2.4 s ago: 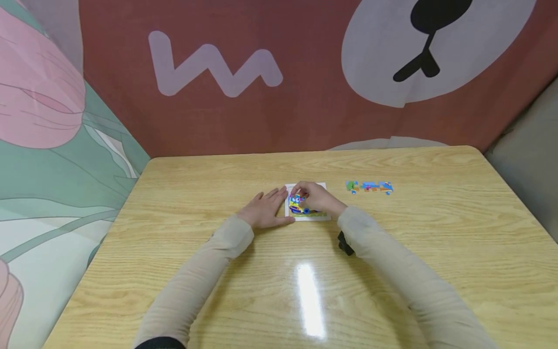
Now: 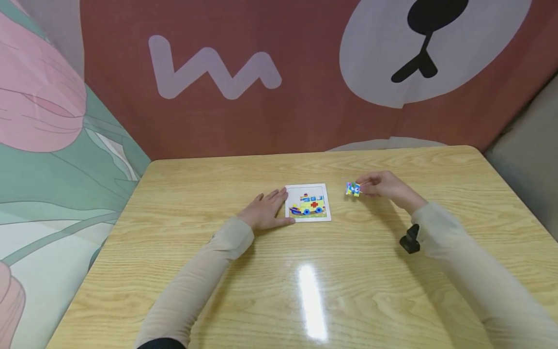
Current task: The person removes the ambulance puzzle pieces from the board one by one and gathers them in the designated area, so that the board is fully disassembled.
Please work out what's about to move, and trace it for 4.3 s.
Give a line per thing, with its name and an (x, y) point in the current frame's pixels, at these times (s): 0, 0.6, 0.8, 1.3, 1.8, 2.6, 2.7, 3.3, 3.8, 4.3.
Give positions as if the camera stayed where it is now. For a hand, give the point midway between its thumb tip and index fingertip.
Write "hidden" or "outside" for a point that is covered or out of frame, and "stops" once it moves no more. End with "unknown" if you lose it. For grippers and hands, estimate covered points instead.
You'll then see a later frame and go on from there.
right hand: (360, 186) (365, 192) (365, 193) (364, 194) (363, 194) (365, 193) (364, 195) (363, 198) (348, 190) (320, 195)

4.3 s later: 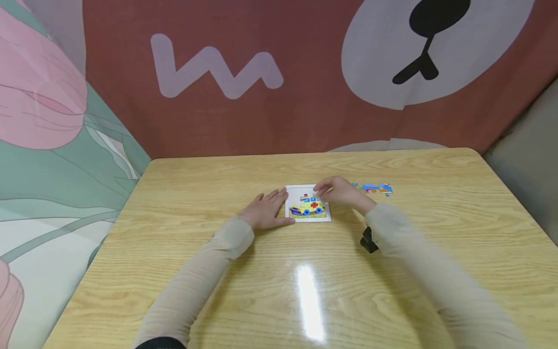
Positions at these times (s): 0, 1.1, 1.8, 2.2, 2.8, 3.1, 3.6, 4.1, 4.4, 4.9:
puzzle piece with siren and window: (307, 201) (307, 201) (307, 200) (307, 199) (307, 199) (307, 200) (309, 197) (325, 192) (339, 191) (360, 192)
right hand: (320, 196) (308, 203) (308, 202) (307, 202) (308, 201) (307, 197) (314, 189) (333, 190) (346, 188) (366, 187)

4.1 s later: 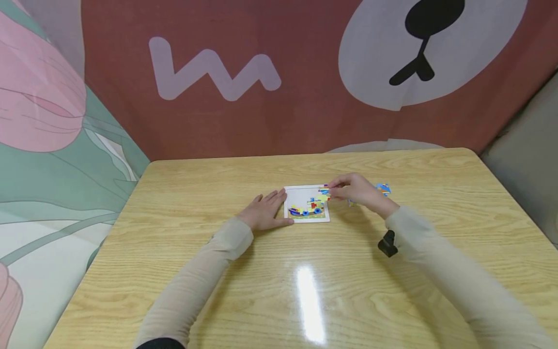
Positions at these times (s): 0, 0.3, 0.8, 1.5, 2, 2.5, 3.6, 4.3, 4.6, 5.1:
puzzle piece with siren and window: (323, 193) (337, 192) (358, 193) (372, 197) stops
right hand: (331, 191) (344, 189) (364, 188) (378, 191) (380, 194) (378, 195) (376, 196) (376, 196) (376, 193) (350, 189)

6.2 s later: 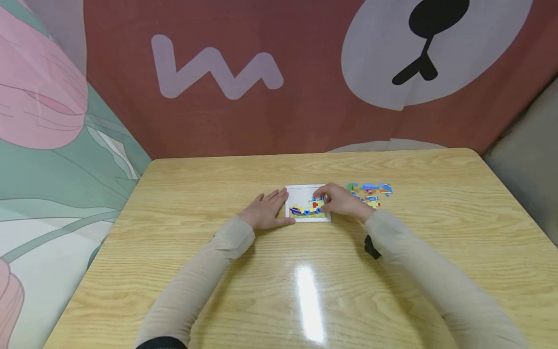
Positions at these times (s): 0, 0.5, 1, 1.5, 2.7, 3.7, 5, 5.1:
puzzle piece with red cross: (317, 203) (317, 203) (317, 202) (317, 201) (347, 191) (383, 191) (387, 200) (387, 199)
right hand: (319, 203) (318, 204) (319, 203) (320, 200) (354, 188) (391, 188) (397, 197) (396, 196)

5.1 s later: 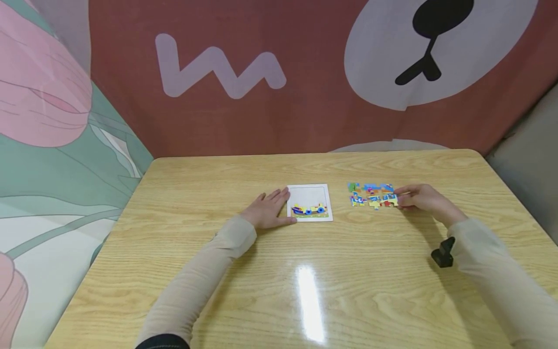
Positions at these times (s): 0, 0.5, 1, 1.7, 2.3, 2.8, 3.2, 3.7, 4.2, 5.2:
right hand: (398, 197) (398, 197) (396, 192) (351, 192) (317, 198) (305, 205) (303, 209) (300, 210) (301, 210) (300, 204)

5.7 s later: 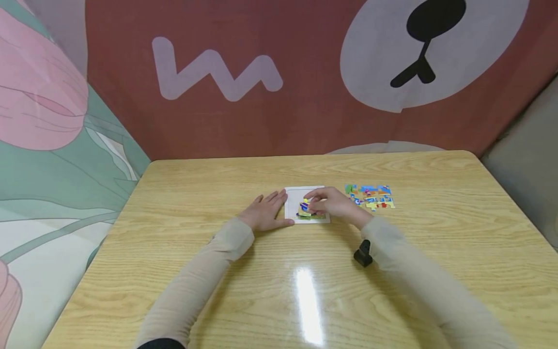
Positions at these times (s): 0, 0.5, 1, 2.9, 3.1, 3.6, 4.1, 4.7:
puzzle piece with ambulance bumper: (305, 207) (329, 207) (348, 210) (358, 214) (358, 214) (358, 215) (358, 215) hidden
right hand: (309, 202) (334, 205) (354, 207) (363, 209) (363, 209) (363, 205) (344, 196) (315, 207)

